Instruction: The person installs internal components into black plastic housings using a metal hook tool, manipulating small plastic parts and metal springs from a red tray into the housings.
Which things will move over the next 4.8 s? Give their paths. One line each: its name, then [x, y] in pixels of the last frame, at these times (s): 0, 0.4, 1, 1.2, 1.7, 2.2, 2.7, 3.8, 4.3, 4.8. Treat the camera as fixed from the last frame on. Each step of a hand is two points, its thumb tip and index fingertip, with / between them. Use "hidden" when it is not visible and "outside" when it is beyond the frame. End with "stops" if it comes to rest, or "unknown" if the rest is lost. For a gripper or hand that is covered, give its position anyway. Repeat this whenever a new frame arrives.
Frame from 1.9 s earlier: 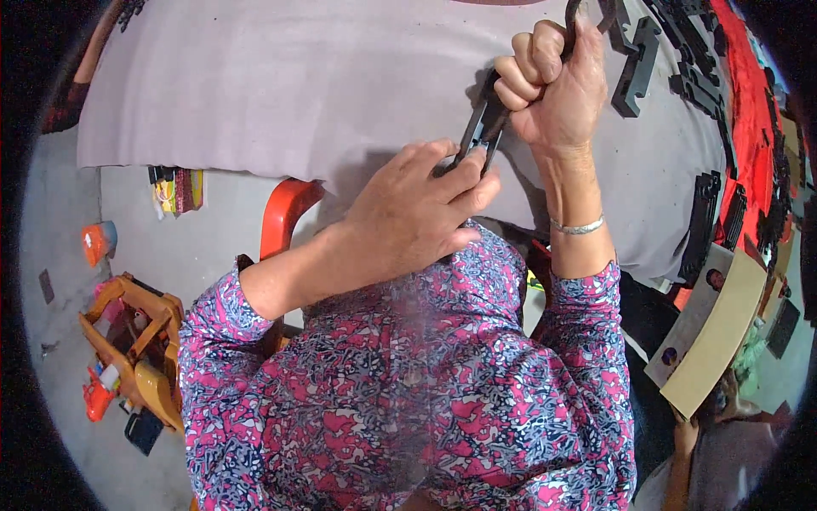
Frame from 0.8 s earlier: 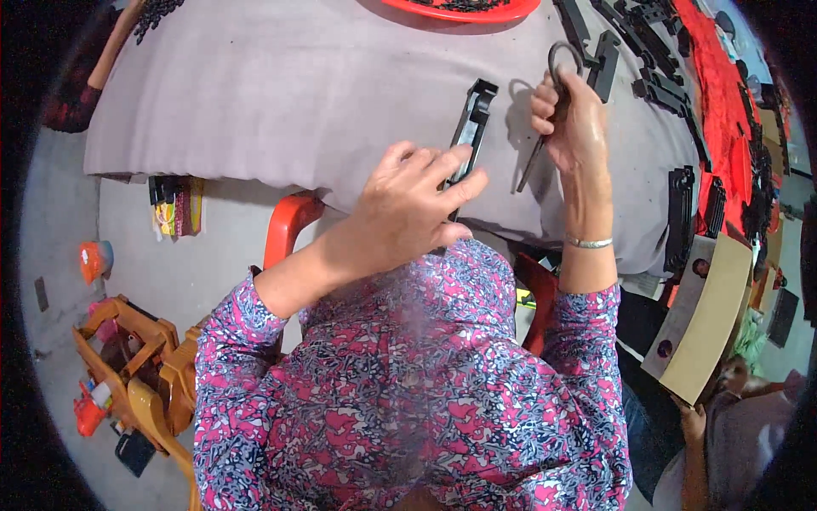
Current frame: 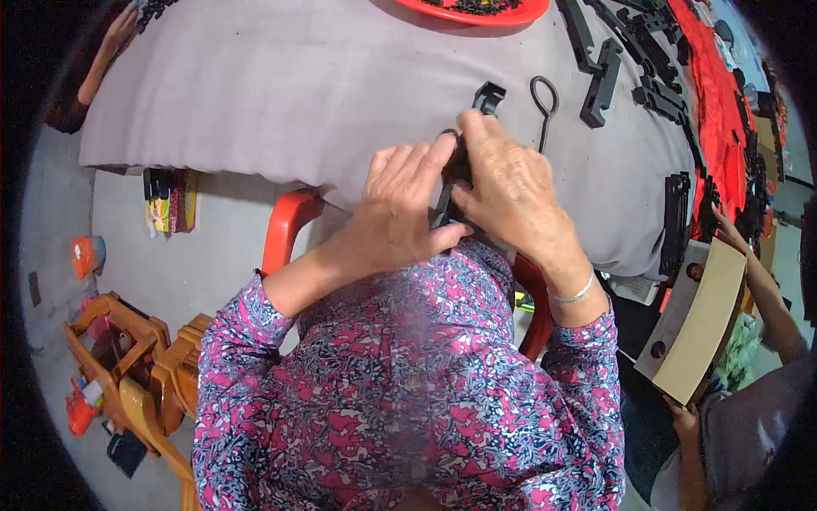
black plastic housing: [457, 166] [457, 160] [399, 78] [307, 49] [248, 63] [239, 76] stops
black plastic housing: [601, 82] [601, 82] [601, 82] [601, 82] [603, 79] [624, 89] [440, 136] [441, 120] [428, 127] [466, 162]
left hand: [455, 228]/[451, 136] [454, 223]/[452, 133] [389, 149]/[368, 77] [309, 107]/[283, 52] [250, 98]/[224, 63] [298, 86]/[271, 36] [414, 155]/[425, 97] [424, 116]/[431, 79] [401, 164]/[419, 120] [438, 178]/[465, 148]
right hand: [467, 176]/[468, 132] [463, 169]/[462, 120] [417, 131]/[411, 78] [523, 78]/[546, 50] [598, 88]/[605, 103] [615, 113]/[616, 103] [492, 166]/[485, 150] [419, 203]/[450, 147] [509, 69]/[509, 69] outside

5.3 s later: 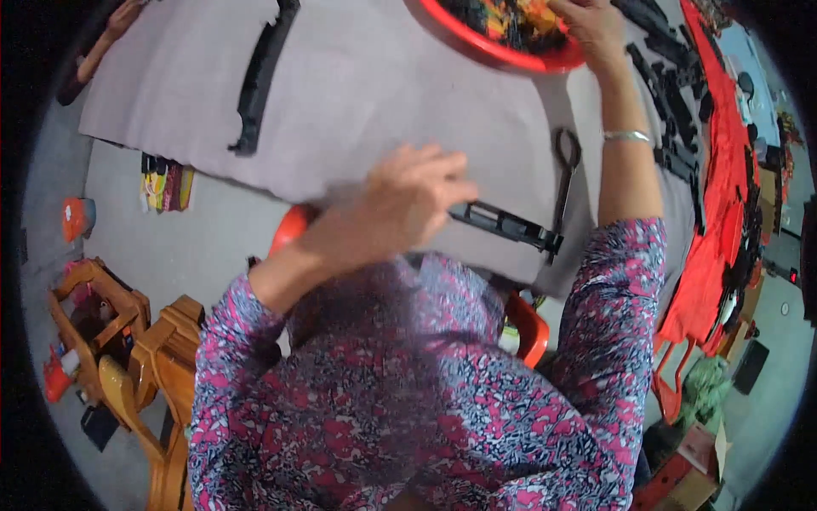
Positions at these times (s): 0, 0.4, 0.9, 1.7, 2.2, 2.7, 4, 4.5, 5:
black plastic housing: [475, 215] [461, 216] [457, 211] [470, 218] [470, 216] [448, 212] [466, 224] stops
small green plastic insert: hidden [504, 224] [473, 210] [481, 212] [473, 208] [464, 205] [473, 218] stops
left hand: [432, 212]/[458, 187] [429, 213]/[452, 189] [445, 221]/[460, 192] [468, 213]/[480, 200] [464, 206]/[482, 190] [431, 222]/[454, 182] [450, 231]/[463, 202] [455, 237]/[471, 207] [456, 234]/[471, 200]
right hand: outside/[545, 10] [522, 236]/[520, 222] [492, 224]/[494, 215] [497, 224]/[503, 217] [475, 240]/[477, 217] [469, 235]/[469, 217] [513, 19]/[514, 12] outside [497, 8]/[498, 6]

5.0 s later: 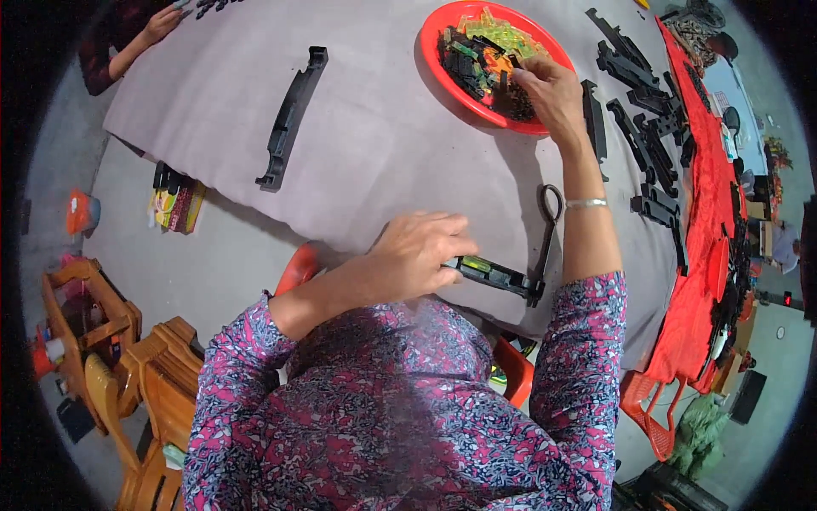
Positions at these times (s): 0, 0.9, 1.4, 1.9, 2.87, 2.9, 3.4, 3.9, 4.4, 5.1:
small flat black plastic strip: [516, 64] [509, 238] [488, 270] [476, 265] [478, 265] [477, 265] [475, 263] [482, 262] hidden hidden
left hand: [455, 280]/[471, 250] [490, 237]/[492, 231] [448, 272]/[463, 244] [449, 273]/[462, 248] [437, 275]/[452, 257] [437, 274]/[452, 257] [440, 275]/[447, 260] [440, 276]/[465, 267] [434, 275]/[458, 264] [437, 268]/[466, 262]
right hand: [512, 78]/[513, 76] [513, 244]/[516, 246] [507, 272]/[506, 282] [496, 267]/[499, 285] [501, 266]/[503, 286] [500, 265]/[502, 285] [499, 265]/[498, 281] [500, 266]/[501, 274] [497, 267]/[500, 270] [545, 230]/[550, 238]

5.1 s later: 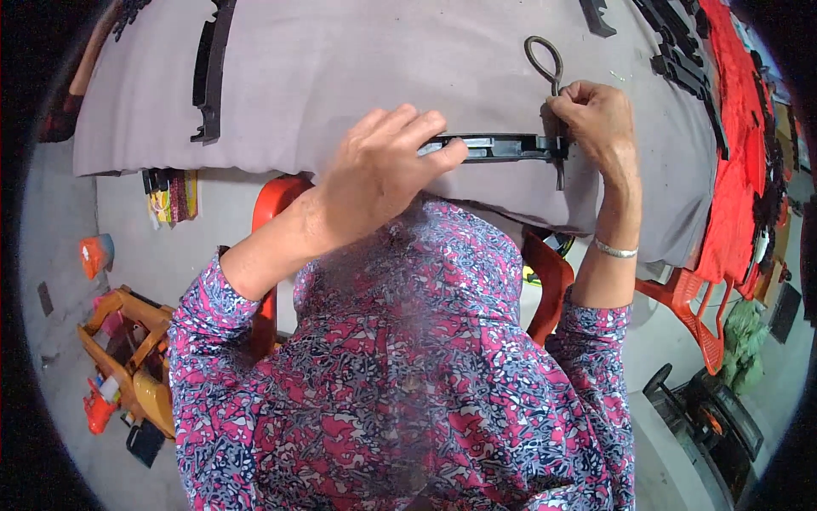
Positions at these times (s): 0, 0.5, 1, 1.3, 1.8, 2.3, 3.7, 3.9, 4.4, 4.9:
metal hook tool with loop handle: [558, 105] [598, 104] [603, 106] [589, 118] [554, 141] [573, 130] [590, 125] [595, 129] [582, 126] [578, 122]
left hand: [424, 163]/[457, 148] [452, 163]/[475, 149] [453, 164]/[479, 147] [453, 167]/[484, 146] [463, 174]/[480, 157] [452, 171]/[477, 149] [459, 162]/[484, 149] stops
right hand: [555, 100]/[564, 110] [604, 123]/[587, 96] [660, 76]/[602, 112] [655, 95]/[581, 126] [529, 144]/[511, 154] [625, 118]/[554, 138] [638, 104]/[581, 134] [648, 110]/[589, 139] [648, 103]/[573, 135] [636, 98]/[568, 131]

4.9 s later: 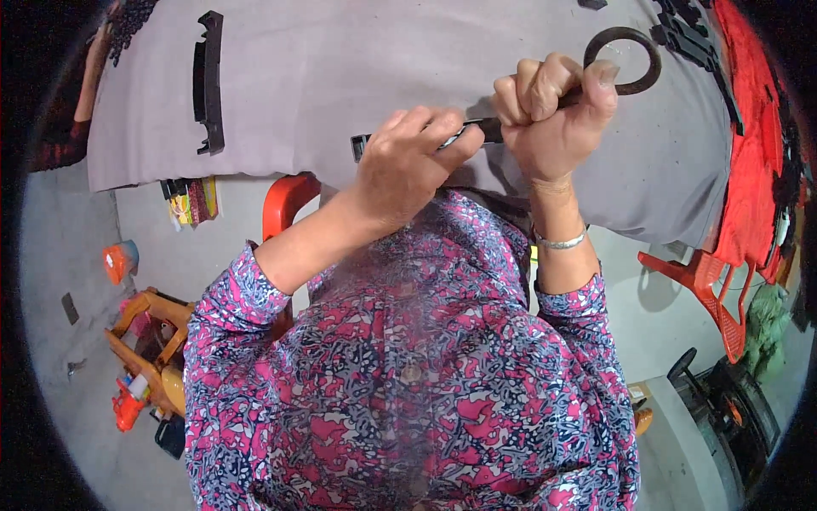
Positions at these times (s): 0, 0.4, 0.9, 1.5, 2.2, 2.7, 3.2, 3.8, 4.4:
metal hook tool with loop handle: [562, 100] [588, 97] [561, 103] [520, 103] [616, 110] [587, 95] [507, 14] [470, 14] [468, 25]
black plastic housing: [454, 133] [461, 128] [439, 131] [428, 134] [434, 131] [435, 119] [453, 118] stops
left hand: [448, 152]/[478, 132] [445, 145]/[463, 126] [428, 147]/[432, 108] [431, 149]/[432, 116] [402, 113]/[421, 88] [415, 69]/[430, 36] [464, 204]/[477, 155] [456, 203]/[476, 157] [463, 197]/[479, 152]
right hand: [622, 69]/[555, 109] [644, 71]/[575, 106] [620, 72]/[572, 108] [581, 58]/[543, 104] [690, 63]/[656, 115] [680, 59]/[630, 101] outside/[548, 29] outside/[512, 16] outside/[500, 4]

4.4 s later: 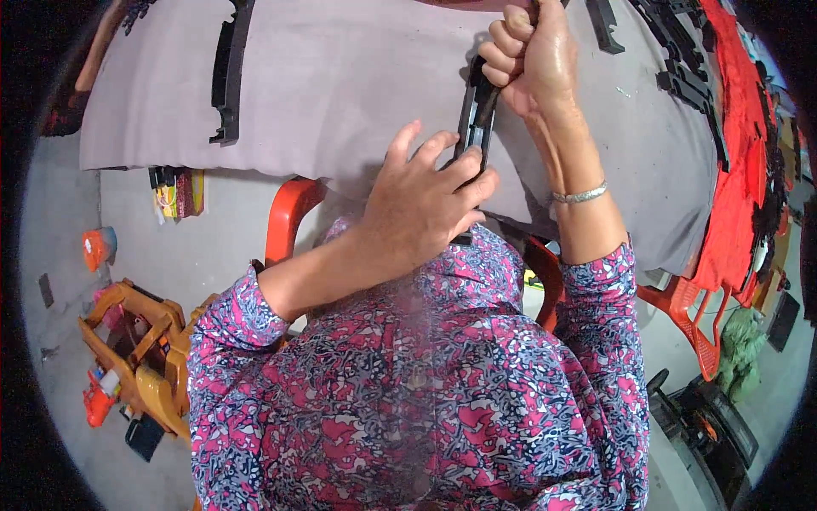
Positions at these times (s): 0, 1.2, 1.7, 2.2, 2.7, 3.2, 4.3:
metal hook tool with loop handle: [517, 57] [608, 140] stops
black plastic housing: [472, 143] [404, 94] [268, 52] [256, 43] [237, 46] [219, 68] [219, 68]
black plastic housing: [601, 20] [601, 20] outside [600, 44] [563, 108] [478, 124] [458, 145]
left hand: [472, 217]/[494, 176] [406, 104]/[385, 41] [274, 42]/[263, 3] [260, 47]/[224, 9] [237, 54]/[204, 17] [424, 117]/[447, 45] [453, 165]/[466, 132]
right hand: outside/[535, 38] [598, 69]/[607, 84] [585, 19]/[602, 30] [562, 76]/[582, 73] [550, 151]/[567, 132] [533, 159]/[535, 129] outside

